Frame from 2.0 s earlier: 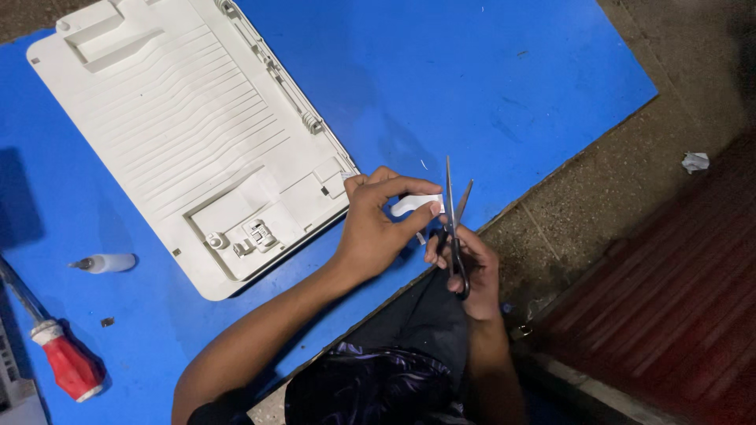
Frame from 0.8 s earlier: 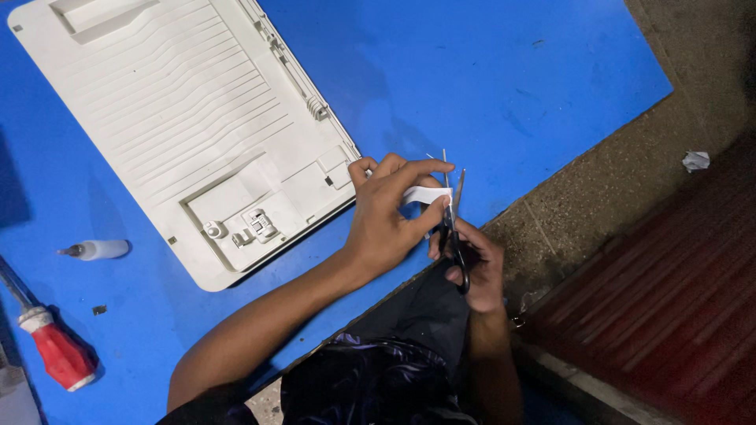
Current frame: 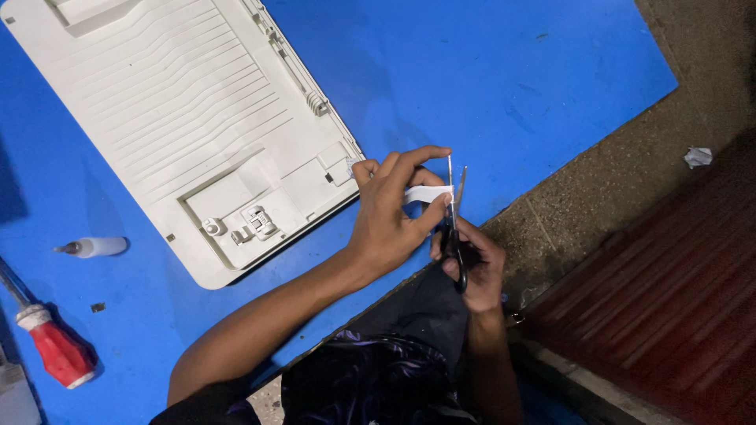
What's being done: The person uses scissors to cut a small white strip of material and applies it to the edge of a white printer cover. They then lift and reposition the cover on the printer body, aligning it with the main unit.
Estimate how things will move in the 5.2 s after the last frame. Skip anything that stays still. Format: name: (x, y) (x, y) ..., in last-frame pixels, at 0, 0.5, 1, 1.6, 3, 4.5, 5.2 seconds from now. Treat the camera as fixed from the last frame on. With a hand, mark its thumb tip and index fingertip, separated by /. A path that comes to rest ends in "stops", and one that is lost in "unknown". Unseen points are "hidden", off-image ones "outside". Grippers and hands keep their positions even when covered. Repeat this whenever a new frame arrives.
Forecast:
black-handled scissors: (454, 221) (454, 223) (453, 223) (450, 224) (458, 225) (462, 225) (474, 216)
right hand: (445, 264)/(448, 211) (449, 270)/(452, 215) (442, 263)/(448, 213) (433, 263)/(451, 216) (438, 268)/(460, 227) (440, 265)/(460, 229) (455, 241)/(469, 211)

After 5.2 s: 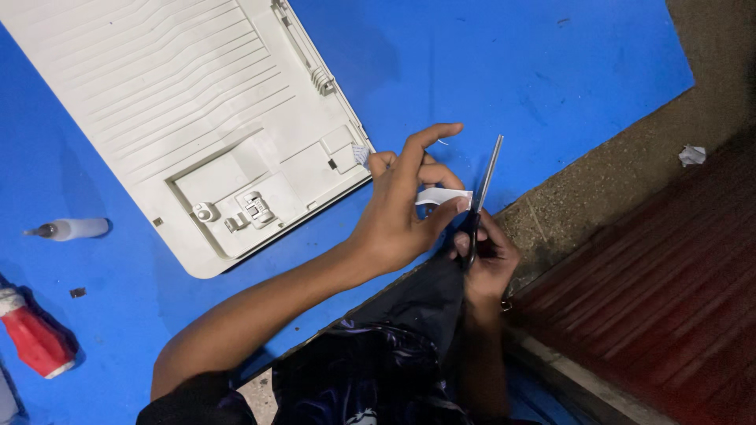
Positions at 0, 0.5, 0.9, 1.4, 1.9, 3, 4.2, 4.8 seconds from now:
black-handled scissors: (478, 208) (471, 191) (472, 178) (466, 168) stops
white flat ribbon cable: (439, 196) (431, 192) (424, 200) (422, 197) (427, 228) (404, 210) (377, 188) (378, 189)
flat dark metal blade: hidden hidden hidden hidden (438, 195) (459, 208) (452, 186) (451, 184)
left hand: (466, 206)/(458, 129) (462, 202)/(462, 189) (458, 202)/(454, 181) (450, 203)/(451, 193) (418, 230)/(433, 217) (397, 224)/(403, 211) (397, 223)/(405, 194) (397, 226)/(407, 196)
right hand: (459, 234)/(474, 203) (467, 215)/(480, 189) (474, 207)/(482, 182) (478, 193)/(481, 175) (441, 208)/(447, 193) (455, 211)/(461, 201) (450, 188)/(453, 178) (449, 189)/(452, 179)

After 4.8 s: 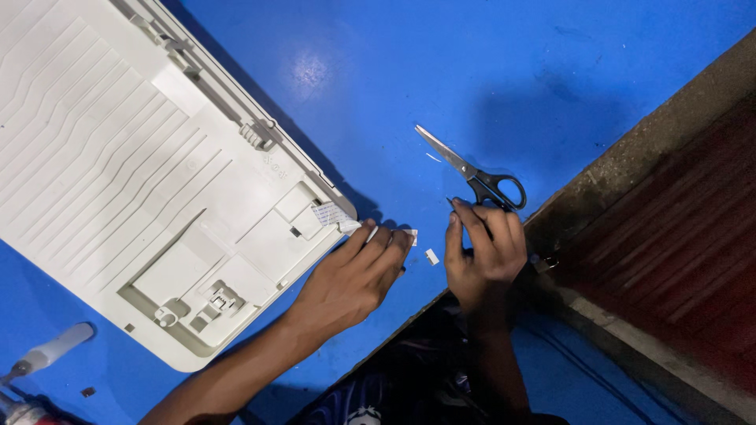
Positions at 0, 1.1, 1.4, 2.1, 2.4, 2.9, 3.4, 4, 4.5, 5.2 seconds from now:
flat dark metal blade: (455, 208) (455, 208) (453, 209) (438, 242) (436, 251) (437, 251) (437, 245) (432, 242) (433, 241) (442, 259)
left hand: (396, 269)/(402, 233) (399, 271)/(402, 236) (398, 273)/(400, 237) (401, 275)/(400, 223) (404, 275)/(401, 222) (402, 269)/(401, 223) (404, 268)/(402, 222) (393, 264)/(393, 228) (400, 265)/(394, 233) (404, 270)/(387, 234)
right hand: (454, 214)/(455, 202) (453, 214)/(456, 204) (455, 215)/(455, 204) (439, 248)/(440, 244) (441, 259)/(437, 245) (443, 261)/(437, 245) (438, 256)/(441, 241) (437, 252)/(434, 248) (444, 251)/(431, 241) (433, 252)/(438, 245)

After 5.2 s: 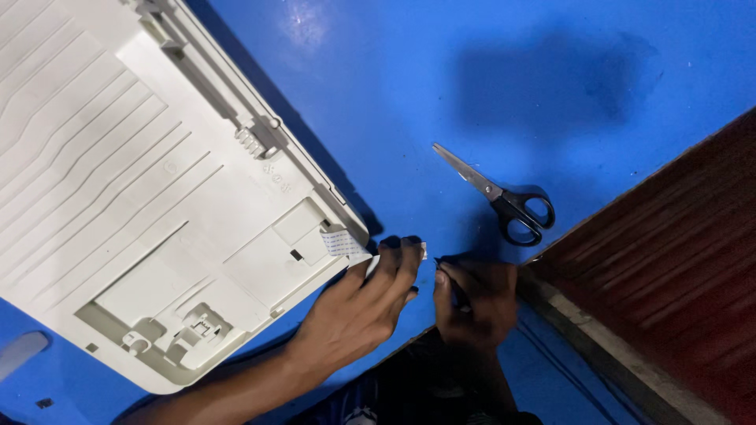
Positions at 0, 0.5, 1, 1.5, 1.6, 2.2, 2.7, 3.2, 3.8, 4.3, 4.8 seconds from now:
left hand: (410, 293)/(394, 251) (408, 296)/(389, 259) (407, 292)/(399, 247) (407, 294)/(393, 255) (402, 295)/(387, 259) (404, 293)/(380, 261) (408, 291)/(385, 258) (406, 292)/(386, 256) (403, 290)/(397, 246) stops
right hand: (441, 271)/(448, 266) (429, 262)/(435, 258) (426, 261)/(432, 258) (425, 263)/(433, 259) (426, 263)/(434, 260) (425, 262)/(432, 260) (428, 263)/(436, 258) stops

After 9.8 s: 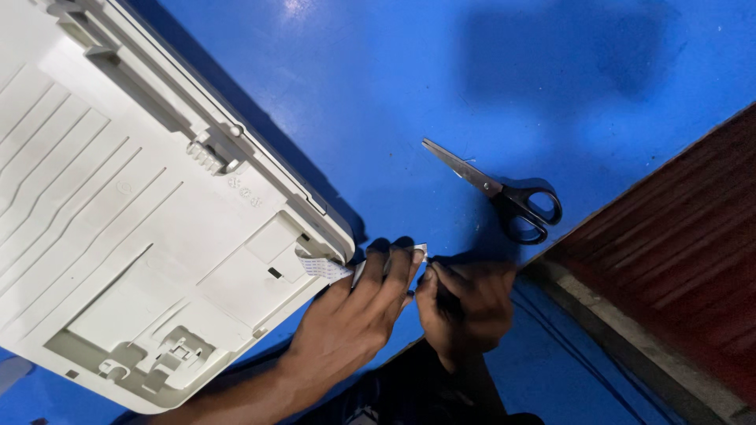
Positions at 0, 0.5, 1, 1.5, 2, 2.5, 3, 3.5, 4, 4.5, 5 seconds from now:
white flat ribbon cable: (341, 272) (341, 273) (341, 272) (341, 272) (341, 271) (341, 271) (339, 274) (339, 274) (336, 257) (342, 275) (377, 316)
flat dark metal blade: (442, 286) (441, 288) (443, 288) (441, 286) (444, 287) (441, 285) (440, 288) (445, 287) (459, 245) (488, 246) (486, 285)
left hand: (400, 294)/(406, 244) (395, 295)/(408, 245) (392, 295)/(408, 245) (395, 294)/(409, 244) (393, 295)/(407, 247) (394, 293)/(408, 244) (398, 293)/(409, 245) (401, 296)/(408, 247) (388, 291)/(406, 249) (406, 330)/(423, 313) (390, 383)/(401, 382)
right hand: (427, 267)/(438, 265) (430, 268)/(439, 266) (428, 271)/(438, 269) (430, 266)/(440, 266) (431, 269)/(441, 271) (429, 269)/(437, 268) (431, 269)/(440, 271) (436, 274)/(445, 271) (463, 250)/(469, 253) (469, 240)/(479, 232) (423, 321)/(419, 297)

